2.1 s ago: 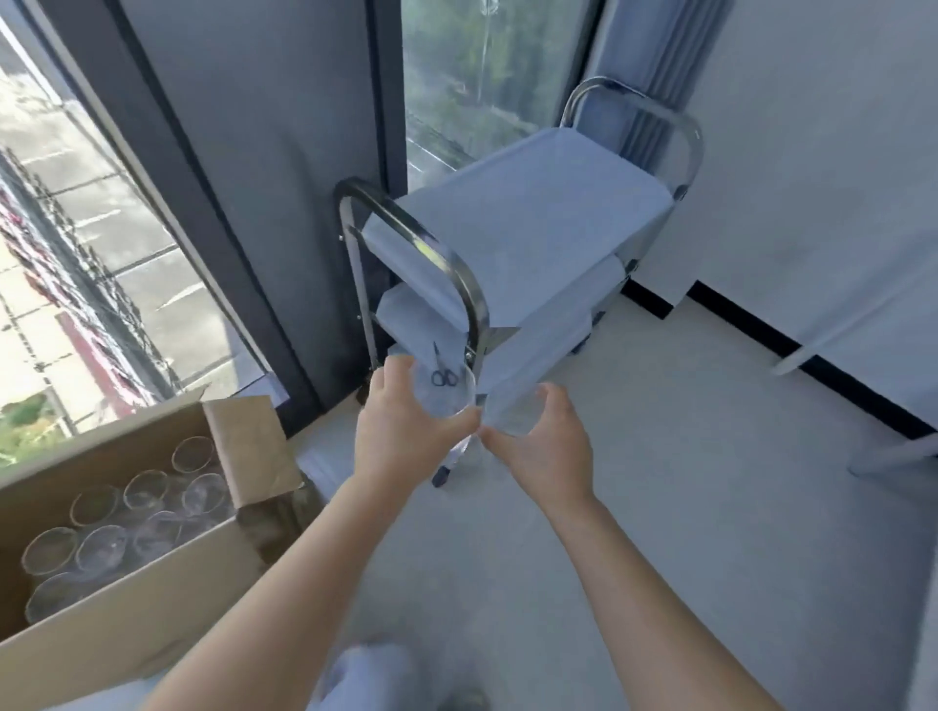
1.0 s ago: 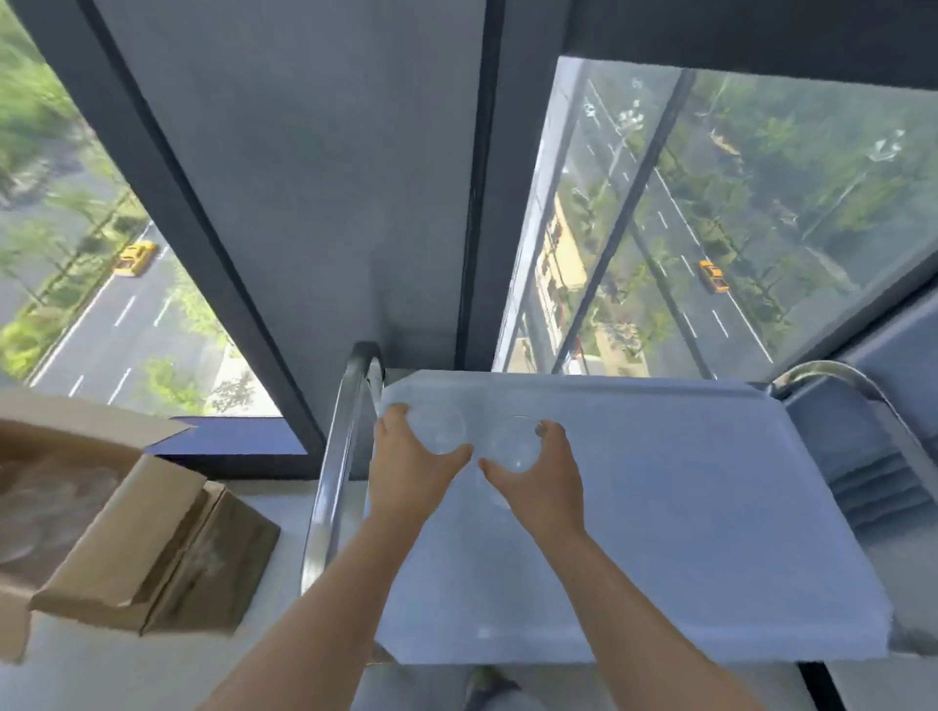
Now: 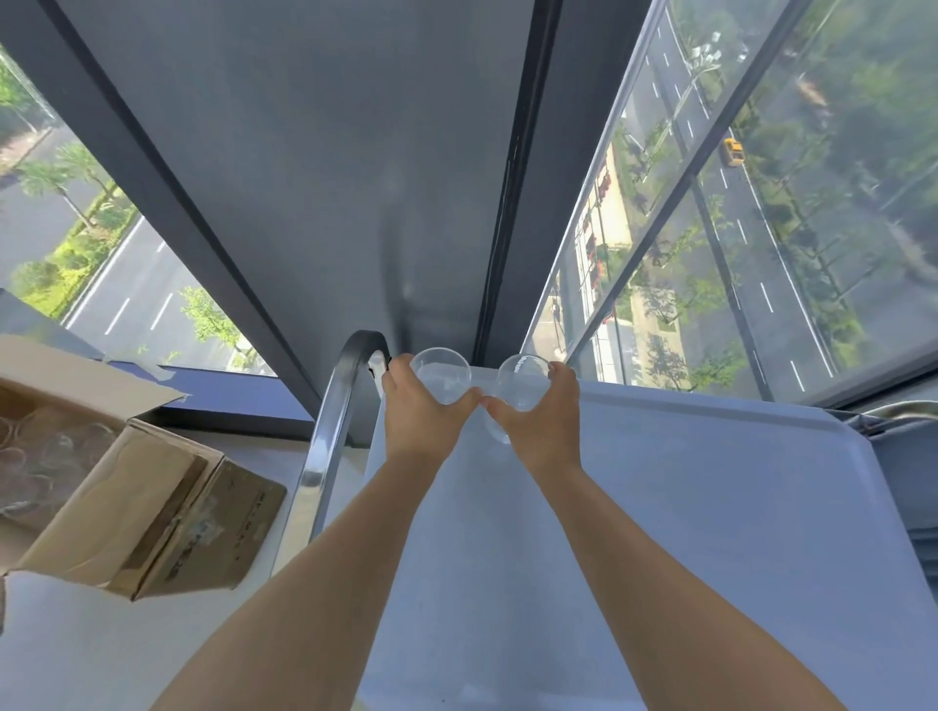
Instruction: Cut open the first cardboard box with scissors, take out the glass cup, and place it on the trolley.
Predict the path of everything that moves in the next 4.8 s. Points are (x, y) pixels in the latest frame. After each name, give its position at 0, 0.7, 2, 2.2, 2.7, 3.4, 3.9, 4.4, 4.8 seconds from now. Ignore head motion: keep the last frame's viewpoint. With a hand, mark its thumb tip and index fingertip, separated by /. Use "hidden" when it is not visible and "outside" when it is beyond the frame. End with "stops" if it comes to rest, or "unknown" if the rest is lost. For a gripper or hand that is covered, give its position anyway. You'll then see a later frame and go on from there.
clear glass cup: (1, 474) (1, 474) (1, 474) (1, 474) (1, 474) (1, 474) outside (22, 466) (37, 453)
left hand: (482, 388)/(419, 356) (464, 398)/(411, 362) outside outside outside outside outside outside outside
right hand: (481, 388)/(541, 357) (493, 410)/(529, 368) outside outside outside outside outside outside/(1, 411) outside/(11, 407)

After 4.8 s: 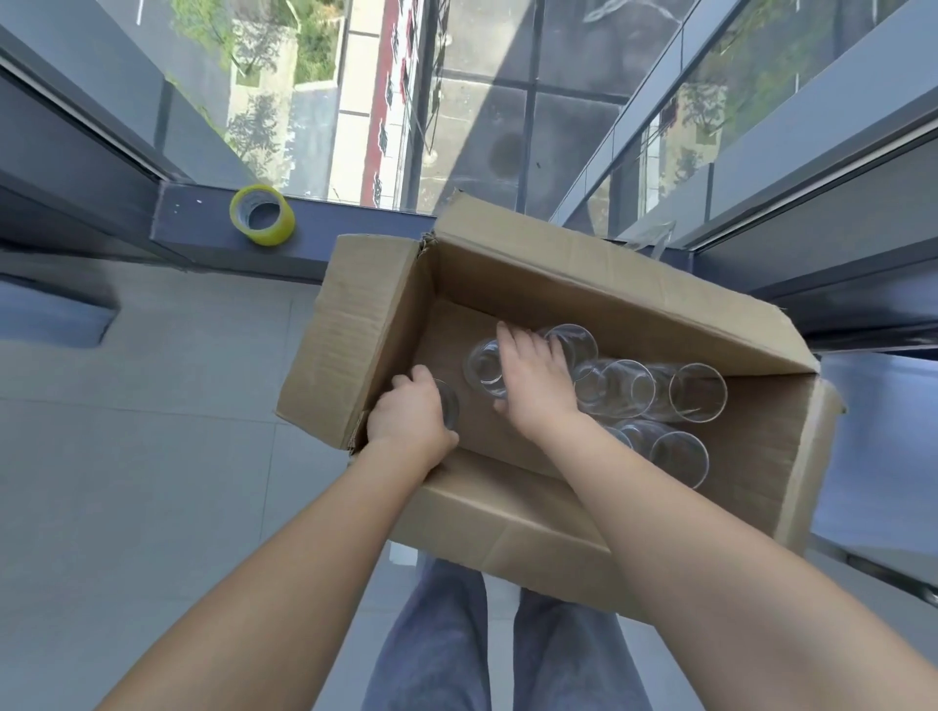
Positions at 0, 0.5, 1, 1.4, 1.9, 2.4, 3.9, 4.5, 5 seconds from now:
clear glass cup: (438, 406) (457, 395) (670, 423) outside hidden hidden outside outside outside
clear glass cup: (520, 375) (527, 374) (729, 438) outside outside outside outside outside outside
left hand: (450, 430)/(418, 384) (473, 423)/(439, 369) (715, 475)/(642, 359) outside unknown
right hand: (493, 391)/(502, 315) (498, 400)/(542, 336) (699, 480)/(811, 410) outside outside unknown

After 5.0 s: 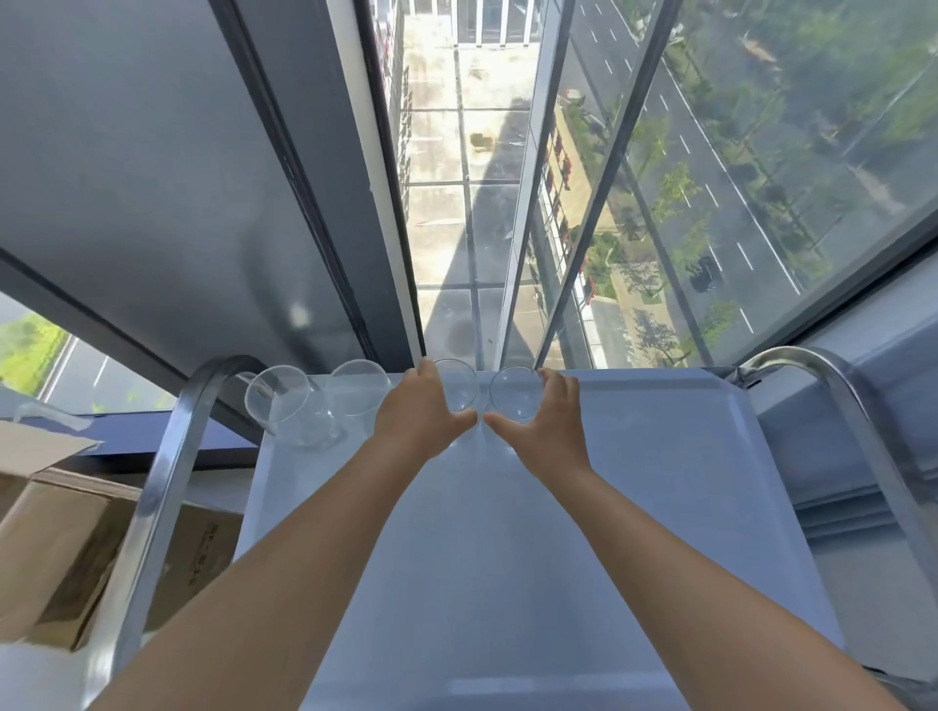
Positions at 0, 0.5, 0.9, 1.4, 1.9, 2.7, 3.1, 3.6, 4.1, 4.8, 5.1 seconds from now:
left hand: (475, 404)/(426, 354) (472, 408)/(415, 342) (362, 428)/(354, 402) outside outside outside outside outside outside outside outside
right hand: (486, 409)/(536, 365) (480, 412)/(538, 362) (406, 439)/(407, 416) outside outside outside outside outside outside outside outside

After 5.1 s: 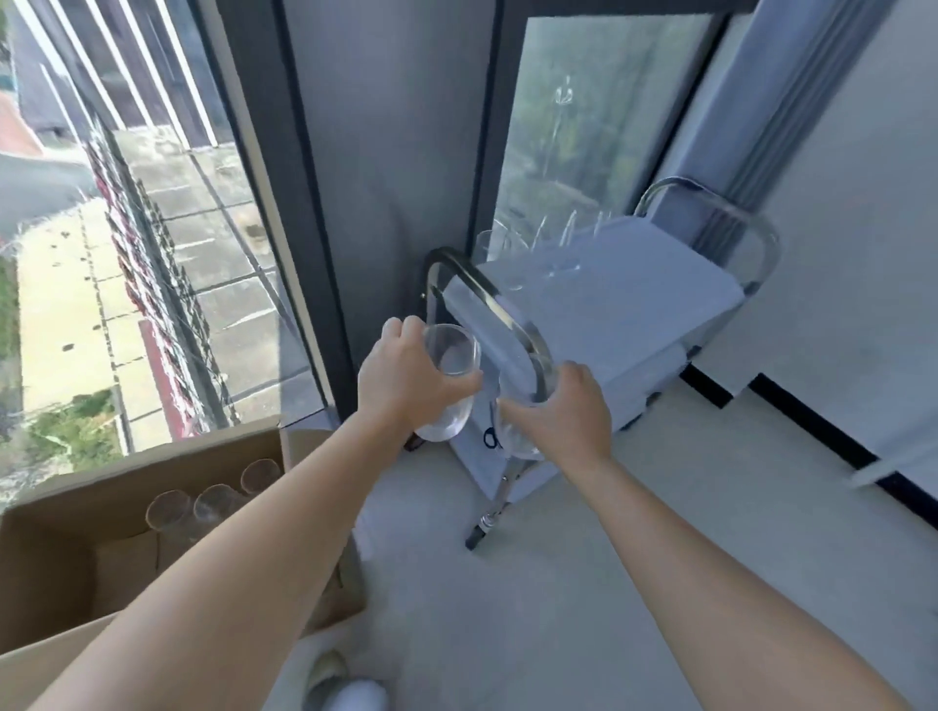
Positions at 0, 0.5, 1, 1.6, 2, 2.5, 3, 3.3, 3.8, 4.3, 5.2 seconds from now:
clear glass cup: (447, 375) (602, 292) (618, 249) (628, 221) (613, 221) (602, 227) stops
clear glass cup: (525, 406) (657, 335) (663, 257) (658, 220) (637, 219) (627, 222) stops
left hand: (479, 365)/(429, 338) (640, 280)/(589, 253) (648, 236)/(609, 218) (659, 202)/(620, 196) (643, 202)/(610, 200) (632, 206)/(600, 206) (633, 210)/(600, 208) (635, 202)/(610, 199) (589, 301)/(572, 307) (446, 465)/(419, 472) (132, 530)/(113, 523)
right hand: (500, 394)/(543, 380) (642, 316)/(678, 313) (652, 244)/(684, 241) (663, 201)/(674, 195) (646, 201)/(652, 193) (638, 204)/(643, 196) (639, 209)/(646, 192) (648, 197)/(639, 187) (601, 294)/(596, 294) (458, 443)/(456, 432) (178, 508)/(197, 482)

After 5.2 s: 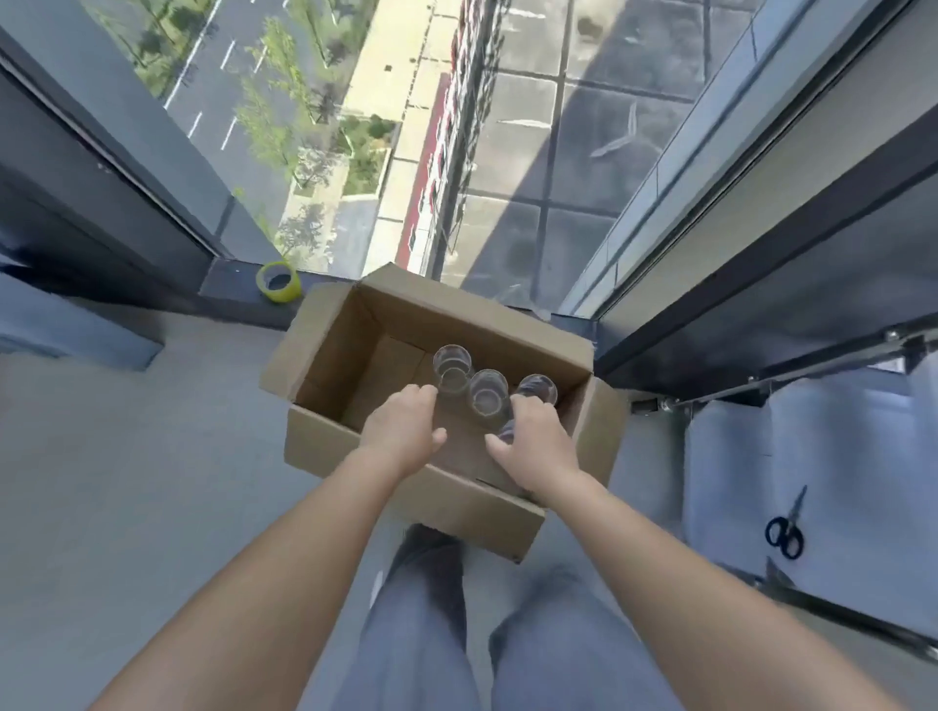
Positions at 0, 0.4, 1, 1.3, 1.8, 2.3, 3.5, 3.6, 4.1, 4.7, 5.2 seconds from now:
clear glass cup: (453, 368) (453, 368) (450, 370) (448, 361) (627, 400) outside outside outside outside outside outside
clear glass cup: (488, 391) (488, 391) (485, 394) (501, 386) (702, 463) outside outside outside outside outside outside
left hand: (445, 419)/(431, 392) (443, 395)/(422, 353) (462, 387)/(437, 356) (468, 384)/(441, 345) (665, 449)/(617, 378) outside outside outside outside outside outside
right hand: (488, 427)/(510, 403) (465, 405)/(507, 366) (473, 403)/(505, 382) (477, 394)/(521, 366) (656, 460)/(740, 443) outside outside outside outside outside outside

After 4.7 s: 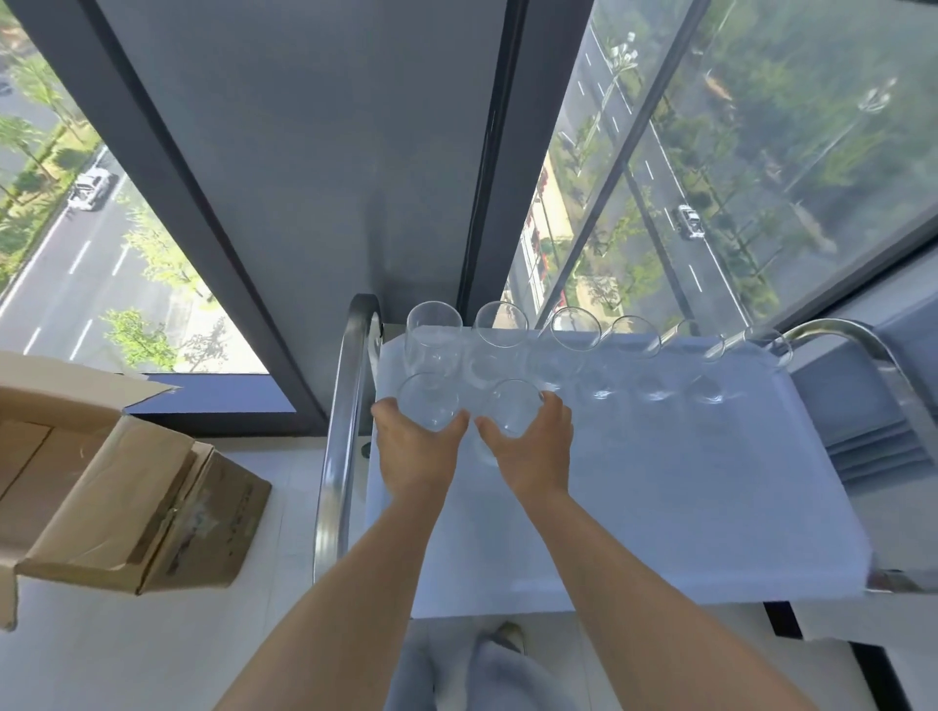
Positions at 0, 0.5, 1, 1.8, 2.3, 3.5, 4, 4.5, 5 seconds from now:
clear glass cup: hidden hidden hidden hidden hidden (68, 489) (38, 482) (25, 459) (1, 451)
clear glass cup: (110, 448) (110, 448) (110, 448) (110, 448) (110, 448) (110, 448) (110, 448) (126, 450) (79, 471)
left hand: (465, 406)/(403, 402) (459, 420)/(400, 385) (462, 419)/(398, 388) (310, 550)/(305, 539) outside (51, 503)/(65, 507) (6, 518)/(22, 501) outside/(3, 493) outside
right hand: (479, 412)/(539, 387) (476, 431)/(536, 395) (475, 422)/(538, 397) (384, 536)/(396, 501) outside (63, 482)/(69, 483) (51, 506)/(41, 492) (72, 509)/(73, 485) (43, 516)/(27, 492)

